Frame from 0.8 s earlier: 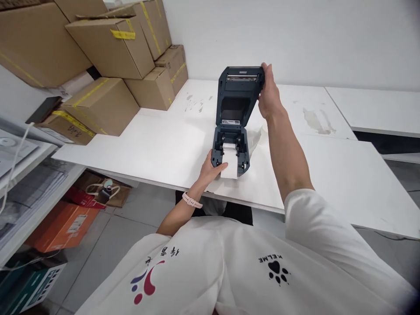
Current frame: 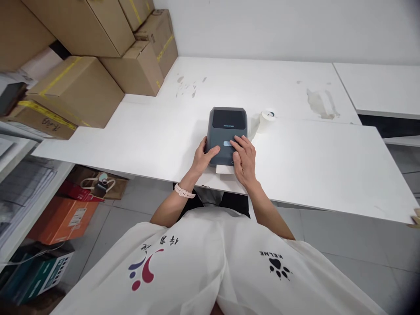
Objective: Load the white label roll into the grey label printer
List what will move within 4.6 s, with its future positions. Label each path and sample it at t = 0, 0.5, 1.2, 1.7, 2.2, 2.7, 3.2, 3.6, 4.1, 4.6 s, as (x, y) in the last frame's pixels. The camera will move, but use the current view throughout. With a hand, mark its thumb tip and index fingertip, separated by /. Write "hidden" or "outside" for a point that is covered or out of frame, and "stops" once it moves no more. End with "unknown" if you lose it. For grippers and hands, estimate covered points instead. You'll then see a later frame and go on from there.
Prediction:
grey label printer: (226, 136) (228, 137) (228, 136) (227, 114) stops
small white label roll: (224, 139) (224, 139) (224, 139) (224, 139) (223, 139) (269, 144) stops
large white label roll: (267, 121) (267, 121) (267, 121) (267, 121) (267, 121) (267, 121) (268, 119) (241, 112) (222, 131) (224, 132)
left hand: (220, 145)/(216, 135) (226, 169)/(223, 179) (202, 145)/(205, 137) (216, 137)/(209, 120) (209, 137)/(209, 121) (209, 137)/(209, 121) (209, 137)/(209, 120) (209, 138)/(207, 120) (209, 138)/(205, 120) (209, 137)/(210, 120)
right hand: (236, 153)/(230, 140) (237, 153)/(231, 140) (240, 158)/(249, 138) (258, 74)/(275, 41) (226, 140)/(219, 137) (267, 151)/(267, 143) (262, 124)/(268, 110) (239, 125)/(234, 107) (221, 138)/(217, 126) (221, 157)/(214, 149)

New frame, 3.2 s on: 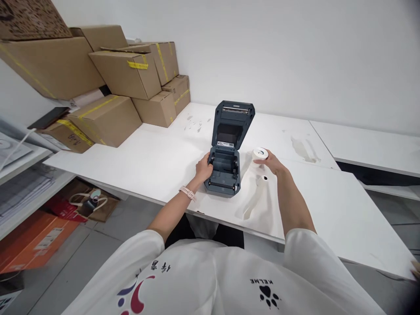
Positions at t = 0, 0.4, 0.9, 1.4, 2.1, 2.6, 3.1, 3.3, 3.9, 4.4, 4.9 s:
grey label printer: (226, 149) (226, 149) (226, 149) (226, 149) (226, 147) (226, 151) (225, 167) stops
large white label roll: (260, 157) (237, 149) (221, 162) stops
left hand: (210, 166)/(211, 152) (209, 166)/(209, 152) (209, 166)/(207, 151) (209, 166)/(211, 152) (220, 175)/(208, 161) (213, 171)/(209, 163) (216, 172)/(213, 161) (216, 173)/(214, 165) (218, 195)/(215, 204) (207, 186)/(207, 196) (202, 173)/(205, 170)
right hand: (255, 160)/(260, 149) (235, 159)/(232, 145) (220, 168)/(217, 157) (218, 184)/(213, 176) (255, 109)/(259, 99) (253, 116)/(241, 118) (232, 176)/(243, 164) (231, 177)/(238, 167) (232, 178)/(240, 166) (226, 171)/(242, 153) (237, 184)/(242, 172)

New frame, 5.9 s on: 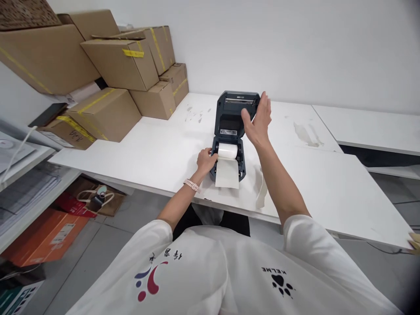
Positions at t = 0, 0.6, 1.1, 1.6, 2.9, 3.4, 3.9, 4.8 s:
grey label printer: (230, 136) (229, 135) (229, 135) (229, 135) (229, 135) (229, 135) (229, 154) (230, 135)
small white label roll: (267, 165) (267, 165) (267, 165) (265, 166) (227, 156) stops
large white label roll: (228, 151) (226, 149) (258, 139) (257, 144) stops
left hand: (216, 155)/(214, 149) (215, 155)/(213, 151) (215, 155)/(213, 151) (215, 154)/(213, 151) (223, 151)/(210, 143) (226, 171)/(210, 157) (211, 157)/(208, 153) (229, 180)/(226, 191)
right hand: (242, 110)/(258, 90) (225, 158)/(218, 141) (254, 145)/(256, 131) (266, 172)/(262, 164) (227, 173)/(220, 168) (263, 96)/(261, 84) (242, 158)/(234, 153) (237, 166)/(231, 159)

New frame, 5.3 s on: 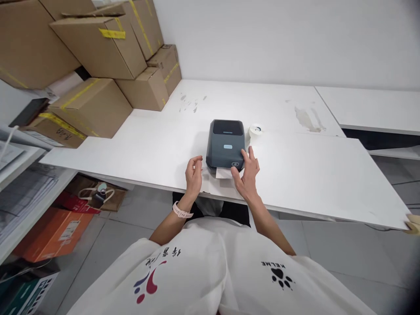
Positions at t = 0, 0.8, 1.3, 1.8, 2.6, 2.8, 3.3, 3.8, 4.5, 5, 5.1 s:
small white label roll: (224, 145) (224, 145) (238, 150) (265, 157) stops
large white label roll: (255, 134) (255, 134) (255, 134) (255, 134) (225, 135) (224, 140) stops
left hand: (199, 159)/(203, 157) (212, 145)/(212, 133) (211, 146)/(212, 132) (211, 145)/(211, 132) (211, 146)/(212, 132) (211, 146)/(212, 133) (214, 146)/(214, 131) (214, 146)/(214, 131) (214, 146)/(214, 131) (213, 146)/(211, 139) (213, 147)/(210, 141)
right hand: (232, 165)/(240, 148) (230, 115)/(224, 111) (242, 155)/(233, 148) (271, 152)/(270, 142) (228, 144)/(222, 131) (223, 148)/(217, 137) (221, 169)/(217, 159) (219, 165)/(218, 160) (216, 169)/(213, 159) stops

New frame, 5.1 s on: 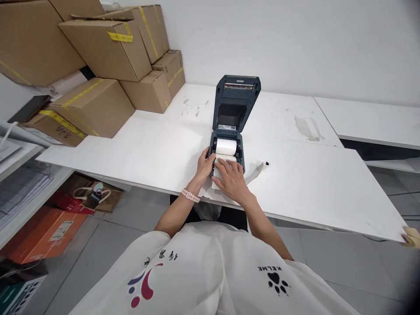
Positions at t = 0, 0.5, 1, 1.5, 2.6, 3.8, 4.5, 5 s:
grey label printer: (228, 131) (228, 131) (229, 132) (227, 150) (228, 151) (229, 145) (228, 131) (228, 131)
large white label roll: (226, 147) (226, 147) (226, 147) (226, 147) (226, 147) (226, 147) (224, 147) (263, 127)
left hand: (215, 153)/(212, 147) (214, 154)/(212, 147) (213, 151)/(211, 147) (203, 151)/(204, 149) (224, 183)/(218, 194) (205, 142)/(209, 134) (211, 151)/(211, 148) (212, 151)/(211, 148)
right hand: (214, 177)/(214, 166) (211, 176)/(214, 166) (268, 80)/(259, 76) (241, 163)/(232, 153) (229, 166)/(227, 157) (254, 148)/(262, 126) (222, 153)/(218, 139) (259, 139)/(256, 116)

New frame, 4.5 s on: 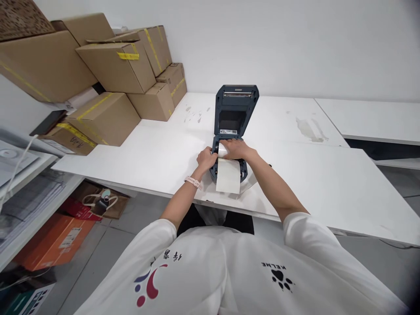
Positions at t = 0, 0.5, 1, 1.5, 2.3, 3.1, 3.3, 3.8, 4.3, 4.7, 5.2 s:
small white label roll: (268, 167) (268, 167) (268, 167) (262, 157) (226, 154) stops
large white label roll: (226, 151) (263, 130) (262, 139) stops
left hand: (214, 155)/(214, 152) (214, 154)/(214, 151) (214, 154)/(213, 151) (214, 154)/(214, 152) (220, 153)/(214, 152) (220, 152)/(213, 150) (223, 154)/(216, 146) (239, 188)/(236, 163) (237, 176)/(236, 161) (221, 154)/(218, 145) (219, 156)/(222, 145)
right hand: (224, 156)/(220, 142) (260, 141)/(256, 119) (270, 150)/(273, 138) (255, 164)/(247, 152) (227, 168)/(221, 163) (259, 89)/(250, 87) (262, 102)/(249, 97) (261, 106)/(250, 96) unknown

